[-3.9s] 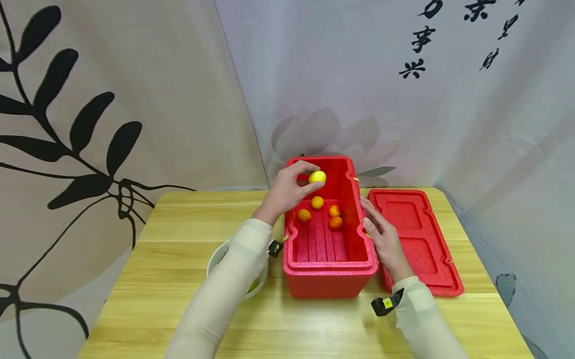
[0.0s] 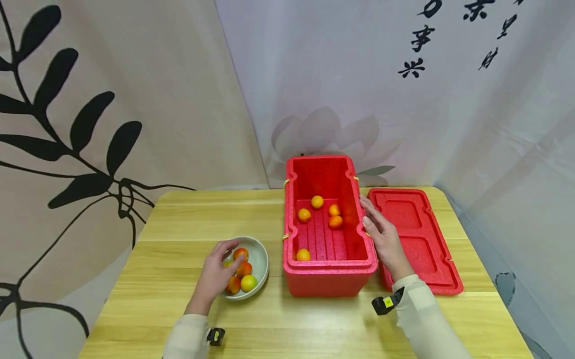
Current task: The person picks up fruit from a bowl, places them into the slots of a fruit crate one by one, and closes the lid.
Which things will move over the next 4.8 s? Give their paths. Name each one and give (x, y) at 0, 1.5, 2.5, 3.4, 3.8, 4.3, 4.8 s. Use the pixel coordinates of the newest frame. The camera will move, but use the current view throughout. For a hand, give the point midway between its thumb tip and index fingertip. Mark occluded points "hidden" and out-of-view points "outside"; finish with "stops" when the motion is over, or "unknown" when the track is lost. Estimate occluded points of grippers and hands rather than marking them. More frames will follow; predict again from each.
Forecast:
small orange fruit: (241, 255) (244, 255) (246, 254) (246, 247) (245, 248) (245, 234) (248, 220)
left hand: (238, 250) (240, 254) (243, 251) (244, 247) (243, 247) (242, 234) (245, 221)

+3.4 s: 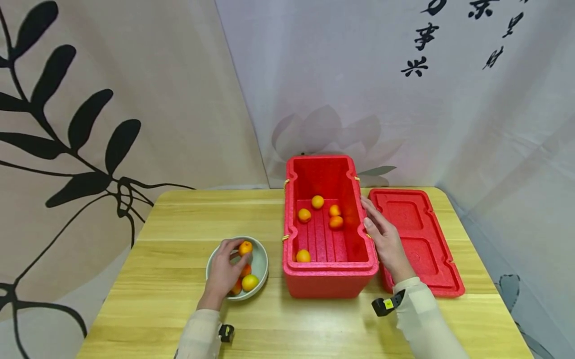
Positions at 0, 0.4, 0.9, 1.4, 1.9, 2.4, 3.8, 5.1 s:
small orange fruit: (245, 248) (244, 249) (244, 234) (248, 220) (256, 210) (266, 198) (297, 181) (323, 206)
left hand: (243, 247) (242, 247) (242, 235) (244, 221) (252, 211) (262, 197) (292, 181) (310, 178)

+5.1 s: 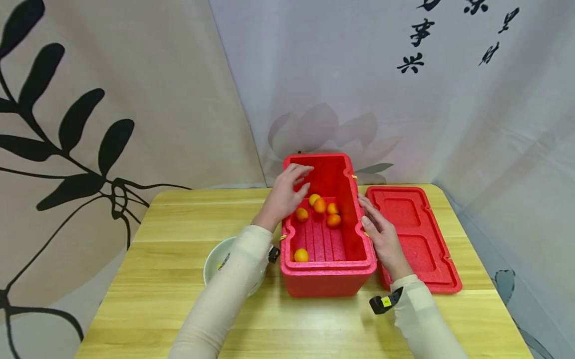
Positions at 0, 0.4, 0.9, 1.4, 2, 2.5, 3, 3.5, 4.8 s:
left hand: (307, 177) (299, 180) (285, 190) (267, 205) (239, 237) (228, 254) (226, 263) (229, 266) (225, 267)

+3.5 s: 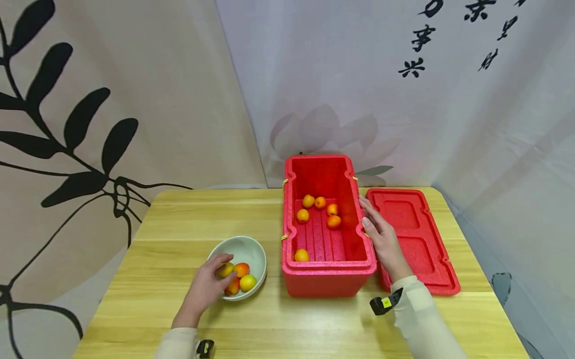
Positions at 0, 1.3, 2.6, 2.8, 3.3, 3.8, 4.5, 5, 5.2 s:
yellow apricot: (226, 269) (229, 267) (243, 241) (248, 234) (257, 219) (268, 206) (287, 190) (303, 185) (307, 183)
left hand: (230, 266) (226, 267) (238, 237) (241, 232) (251, 216) (259, 205) (280, 189) (297, 180) (301, 178)

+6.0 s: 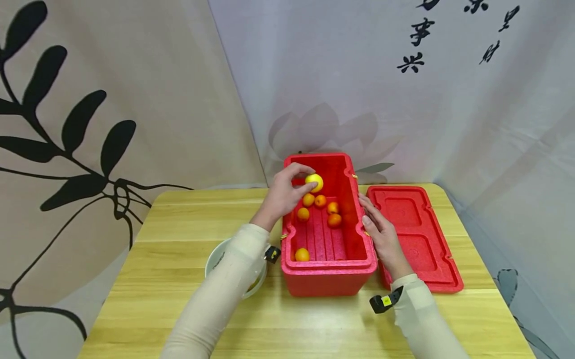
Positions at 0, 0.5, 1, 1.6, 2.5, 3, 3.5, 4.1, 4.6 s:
yellow apricot: (314, 183) (337, 254) (320, 239) (316, 219) stops
left hand: (310, 180) (303, 185) (285, 189) (261, 208) (240, 240) (241, 250) (243, 256) (243, 265) (244, 263)

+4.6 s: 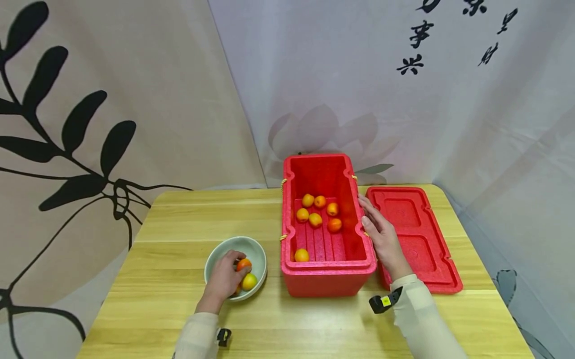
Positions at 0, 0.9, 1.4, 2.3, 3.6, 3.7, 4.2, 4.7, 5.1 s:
red-orange peach: (243, 265) (245, 264) (243, 255) (245, 237) (259, 209) (261, 206) (268, 200) (276, 194) (285, 188)
left hand: (243, 263) (244, 260) (242, 252) (244, 236) (256, 207) (256, 205) (265, 198) (272, 192) (280, 187)

